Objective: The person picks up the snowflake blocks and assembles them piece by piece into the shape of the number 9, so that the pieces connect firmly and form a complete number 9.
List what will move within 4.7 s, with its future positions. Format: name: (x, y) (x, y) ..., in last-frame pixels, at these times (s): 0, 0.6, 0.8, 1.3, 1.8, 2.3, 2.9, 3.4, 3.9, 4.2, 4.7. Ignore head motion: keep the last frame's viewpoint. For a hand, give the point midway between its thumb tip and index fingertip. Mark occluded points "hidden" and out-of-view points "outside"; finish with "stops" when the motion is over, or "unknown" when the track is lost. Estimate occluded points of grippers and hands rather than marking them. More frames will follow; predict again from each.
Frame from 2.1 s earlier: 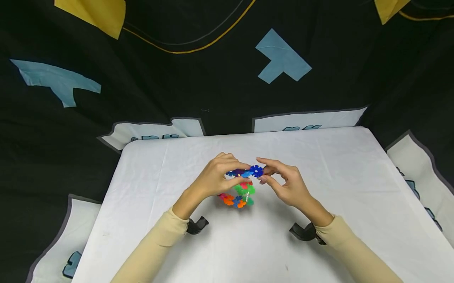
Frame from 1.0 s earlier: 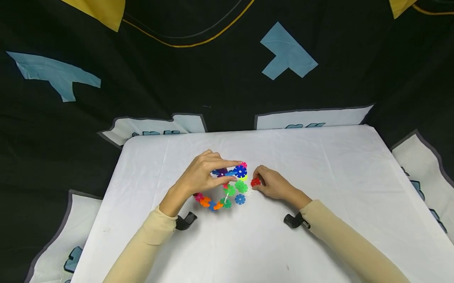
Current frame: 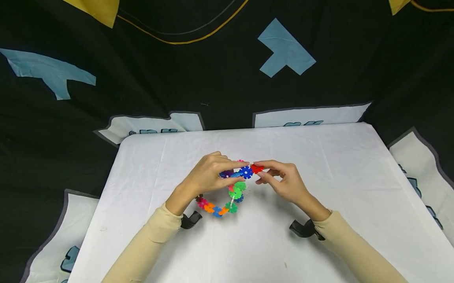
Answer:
multicolored snowflake block ring assembly: (219, 193) (220, 191) (220, 191) (220, 190) (220, 192) (221, 190) (217, 194) (217, 197) (200, 191) (200, 190) (207, 187)
red snowflake block: (258, 168) (259, 170) (258, 172) (258, 174) (258, 174) (257, 174) (256, 179) (255, 182) (233, 170) (234, 173) (237, 178)
left hand: (239, 174) (240, 174) (241, 175) (241, 176) (241, 176) (242, 175) (243, 179) (244, 181) (227, 175) (228, 176) (232, 181)
right hand: (250, 171) (251, 177) (250, 177) (251, 173) (250, 174) (248, 173) (247, 178) (247, 179) (247, 179) (235, 186) (247, 184)

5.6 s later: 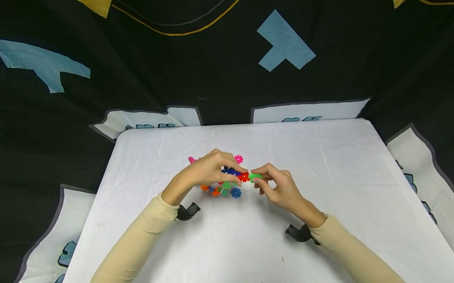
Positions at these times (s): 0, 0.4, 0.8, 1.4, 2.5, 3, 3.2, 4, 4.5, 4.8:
multicolored snowflake block ring assembly: (215, 178) (215, 177) (214, 186) (213, 170) (252, 162) (259, 158) stops
red snowflake block: (244, 177) (246, 177) (246, 173) (243, 187) hidden hidden hidden hidden hidden hidden
green snowflake block: (255, 177) (253, 175) (252, 175) (249, 191) (247, 200) (253, 193) (253, 192) (248, 190) stops
left hand: (238, 180) (239, 180) (240, 176) (218, 182) (230, 193) (231, 197) (233, 195) (235, 195) (236, 199) (235, 200)
right hand: (246, 178) (246, 177) (247, 172) (244, 189) (241, 202) (247, 194) (247, 193) (243, 193) stops

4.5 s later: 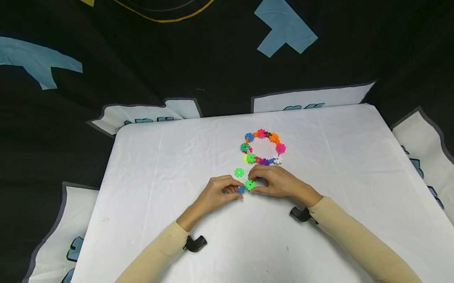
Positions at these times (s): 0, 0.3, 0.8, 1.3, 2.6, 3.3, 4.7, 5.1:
green snowflake block: (250, 185) (250, 186) (254, 191) (259, 193) (259, 200) stops
light blue snowflake block: (241, 189) (242, 192) (244, 194) (251, 197) (250, 202) (251, 201) (252, 200) (254, 199)
left hand: (238, 192) (237, 193) (239, 196) (247, 199) (239, 203) (240, 204) (243, 201) (245, 202)
right hand: (245, 187) (245, 188) (248, 193) (252, 196) (252, 204) stops

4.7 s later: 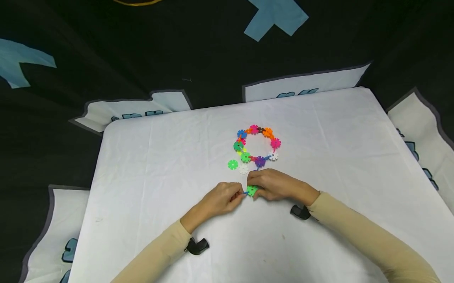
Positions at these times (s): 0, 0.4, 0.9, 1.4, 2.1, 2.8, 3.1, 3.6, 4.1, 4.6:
multicolored snowflake block ring assembly: (257, 149) (253, 147) (254, 147) (255, 142) (257, 138) stops
green snowflake block: (252, 190) (252, 190) (255, 189) (261, 184) (265, 177) (266, 177) (266, 178) (265, 179) (269, 177) (272, 174)
light blue snowflake block: (245, 193) (248, 192) (251, 191) (254, 185) (257, 180) (257, 180) (256, 181) (255, 182) (256, 183) (262, 179)
white snowflake block: (243, 168) (243, 168) (243, 168) (245, 175) (247, 186) (249, 184) (249, 186) (250, 188) (251, 188) (257, 183)
left hand: (237, 195) (239, 196) (241, 195) (243, 180) (240, 184) (243, 185) (244, 187) (245, 190) (247, 189) (231, 169)
right hand: (245, 194) (246, 195) (245, 191) (251, 185) (251, 182) (251, 182) (251, 183) (250, 183) (250, 183) (256, 181)

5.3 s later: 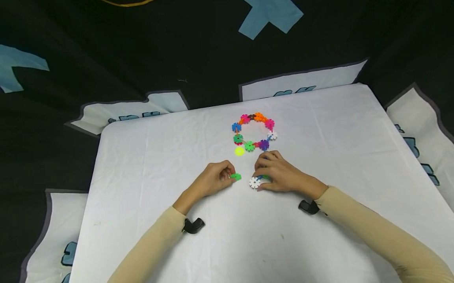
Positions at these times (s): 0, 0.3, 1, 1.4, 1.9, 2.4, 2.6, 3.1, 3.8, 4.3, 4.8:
white snowflake block: (255, 182) (253, 181) (254, 183) (255, 183) (256, 184) (254, 184) (253, 184) (255, 184) (264, 175) (262, 170) (269, 162)
green snowflake block: (236, 177) (243, 189) (246, 190) (247, 190) (247, 190) (246, 188) (246, 188) (249, 188) (258, 182) (257, 174) (263, 163)
yellow snowflake block: (240, 151) (240, 151) (240, 151) (240, 151) (240, 151) (240, 151) (240, 151) (240, 151) (239, 154) (231, 178) (229, 164)
left hand: (230, 178) (236, 189) (243, 192) (243, 193) (243, 191) (241, 189) (241, 189) (245, 190) (232, 155) (226, 177) (224, 165)
right hand: (250, 184) (249, 184) (250, 185) (250, 185) (250, 186) (250, 185) (249, 186) (249, 185) (255, 177) (252, 173) (255, 167)

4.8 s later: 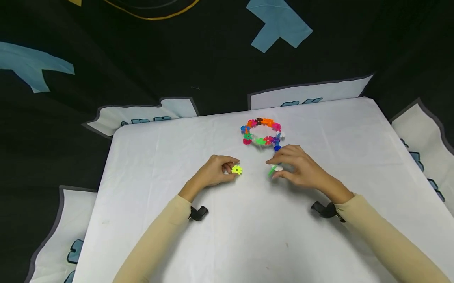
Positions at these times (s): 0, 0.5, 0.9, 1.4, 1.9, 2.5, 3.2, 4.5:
white snowflake block: (278, 168) (270, 185) (266, 192) (265, 192) (264, 193) (265, 193) hidden hidden
green snowflake block: (272, 170) (264, 188) (260, 195) (260, 195) (257, 195) (257, 196) (256, 187) (255, 186)
yellow snowflake block: (237, 170) (246, 185) (251, 198) (250, 201) (249, 200) (253, 201) (246, 190) (250, 190)
left hand: (233, 171) (241, 185) (246, 198) (239, 200) (238, 199) (243, 202) (241, 190) (245, 189)
right hand: (264, 173) (260, 187) (254, 194) (253, 195) (251, 195) (251, 196) (251, 189) (250, 188)

